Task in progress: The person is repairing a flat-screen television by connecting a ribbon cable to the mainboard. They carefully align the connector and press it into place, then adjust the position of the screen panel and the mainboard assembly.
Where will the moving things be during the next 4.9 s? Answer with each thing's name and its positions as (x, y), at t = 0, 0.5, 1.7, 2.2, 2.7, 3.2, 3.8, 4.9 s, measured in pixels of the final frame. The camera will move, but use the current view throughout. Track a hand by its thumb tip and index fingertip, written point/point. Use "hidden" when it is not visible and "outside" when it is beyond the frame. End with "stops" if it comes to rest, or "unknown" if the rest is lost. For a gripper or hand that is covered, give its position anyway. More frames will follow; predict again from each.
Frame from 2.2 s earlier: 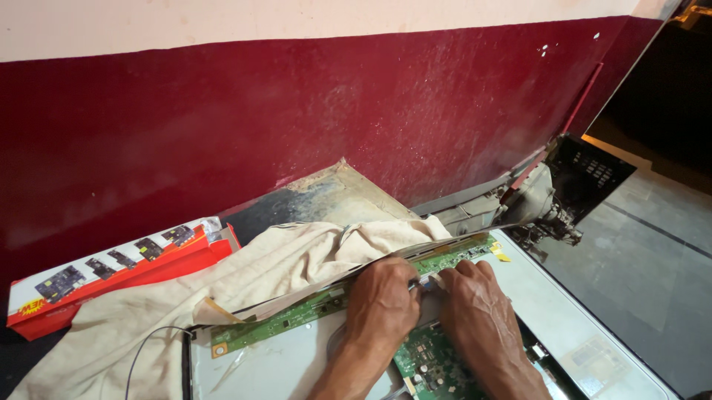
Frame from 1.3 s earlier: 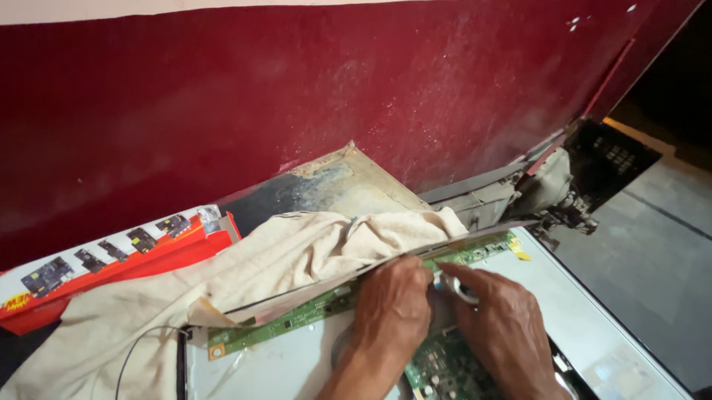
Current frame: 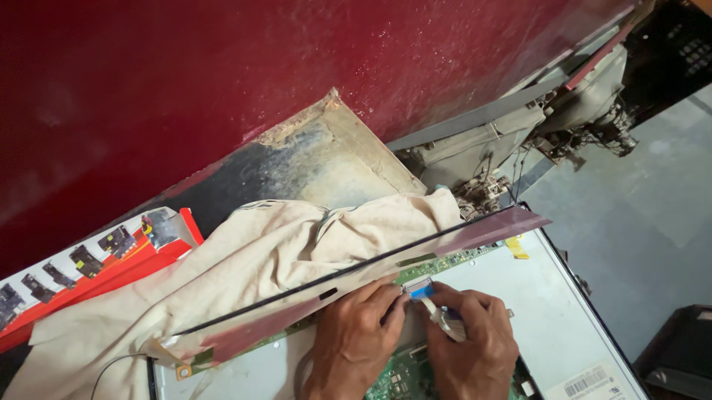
white ribbon cable with blue ends: (433, 307) (432, 302) (432, 305) (433, 330) (426, 326) (412, 314) (418, 311) (426, 324)
left hand: (401, 302)/(398, 288) (403, 299)/(401, 283) (401, 303)/(402, 286) (412, 310)/(419, 286) (430, 343)/(410, 311) (405, 327)/(389, 282) (416, 325)/(399, 290) (418, 326)/(418, 311)
right hand: (424, 310)/(439, 296) (423, 308)/(438, 292) (423, 307)/(437, 292) (500, 353)/(506, 323) (458, 372)/(444, 344) (458, 394)/(445, 364) (451, 375)/(455, 354) (459, 343)/(448, 328)

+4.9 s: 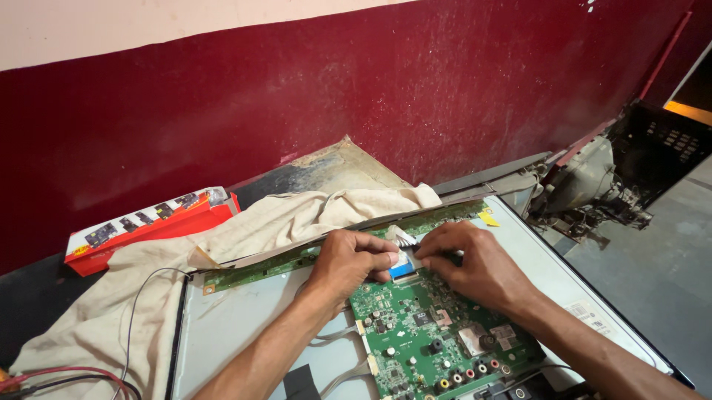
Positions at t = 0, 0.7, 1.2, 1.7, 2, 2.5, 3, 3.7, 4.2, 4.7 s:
left hand: (394, 258)/(397, 252) (398, 261)/(399, 256) (400, 262)/(399, 254) (400, 262)/(398, 255) (400, 261)/(399, 254) (400, 264)/(399, 258) (401, 268)/(401, 259) (401, 268)/(402, 260) (399, 266)/(396, 259) (392, 263)/(396, 235)
right hand: (425, 263)/(418, 255) (425, 270)/(414, 263) (426, 270)/(415, 263) (426, 270)/(415, 263) (427, 267)/(416, 263) (429, 271)/(415, 264) (429, 273)/(413, 260) (435, 280)/(408, 275) (457, 281)/(411, 273) (575, 244)/(538, 210)

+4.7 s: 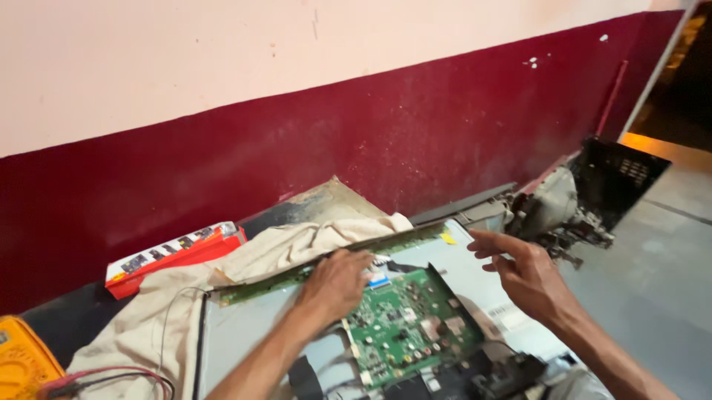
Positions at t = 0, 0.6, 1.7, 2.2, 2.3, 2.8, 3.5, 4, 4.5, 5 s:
flat-screen TV panel with green mainboard: (373, 320) (373, 324) (366, 337) (360, 341) (358, 343) (357, 347) (366, 349) stops
left hand: (364, 277)/(368, 255) outside/(261, 387) outside outside outside outside outside outside outside outside
right hand: (497, 256)/(470, 231) (538, 361)/(517, 328) (504, 357)/(507, 352) (490, 373)/(485, 365) (488, 373)/(482, 365) (488, 393)/(485, 381) (553, 382)/(559, 379) (552, 382)/(557, 386) (548, 373)/(554, 375) (552, 379)/(558, 379)

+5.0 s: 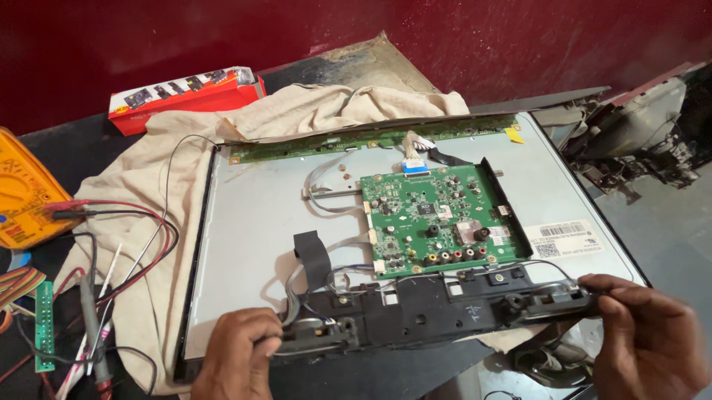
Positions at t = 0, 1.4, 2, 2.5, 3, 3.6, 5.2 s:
flat-screen TV panel with green mainboard: (400, 224) (398, 219) (388, 215) (396, 211) stops
left hand: (276, 334)/(269, 334) (283, 329)/(276, 324) (223, 353)/(231, 342) (290, 369)/(284, 362) (356, 317)/(350, 307) (232, 206)/(247, 193) (229, 151)/(241, 146)
right hand: (613, 298)/(622, 299) (602, 297)/(601, 291) (549, 281)/(551, 281) (491, 284)/(490, 275) unknown

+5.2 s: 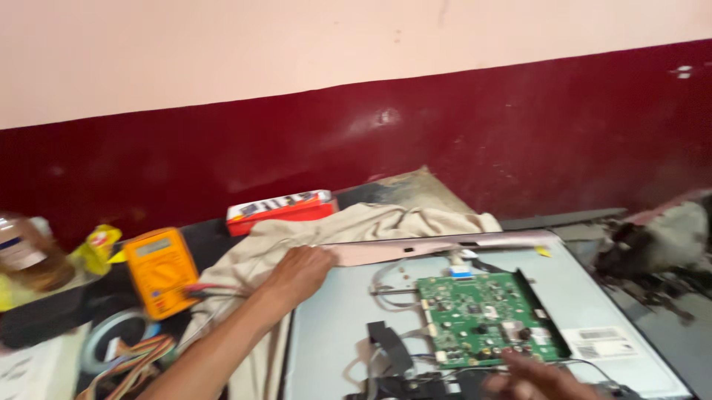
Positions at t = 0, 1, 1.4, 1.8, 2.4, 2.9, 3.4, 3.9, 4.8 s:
thin grey wire: (260, 271) (260, 271) (260, 271) (260, 271) (260, 271) (260, 271) (260, 271) (272, 238) (334, 311)
left hand: (321, 267)/(329, 263) (406, 265)/(442, 243) (401, 272)/(443, 255) (378, 283)/(406, 268) (328, 283)/(316, 253) (307, 263)/(316, 252) (329, 288)/(330, 263) (276, 251)/(277, 223) (324, 253)/(342, 224)

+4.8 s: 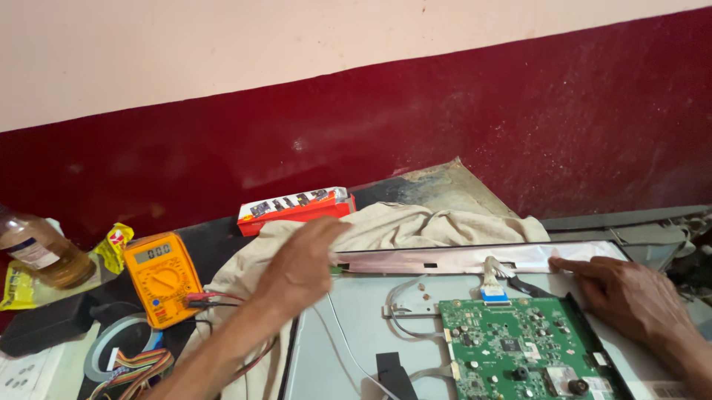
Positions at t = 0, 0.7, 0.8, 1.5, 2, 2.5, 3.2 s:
long pinkish foil cover strip: (465, 260) (463, 260) (464, 260) (462, 260) (460, 261) (464, 256) (448, 250)
thin grey wire: (339, 328) (314, 251) (348, 281) (418, 312) (435, 321) (433, 300) hidden
left hand: (326, 264)/(347, 230) (299, 244)/(306, 233) (309, 233)/(313, 225) (379, 293)/(376, 287) (421, 309)/(418, 307) (416, 305)/(432, 268) (397, 304)/(387, 243)
right hand: (580, 280)/(557, 265) (581, 278)/(556, 265) (581, 278)/(557, 265) (581, 273)/(560, 263) (582, 274)/(557, 264) (607, 266)/(585, 250) (610, 260)/(601, 256)

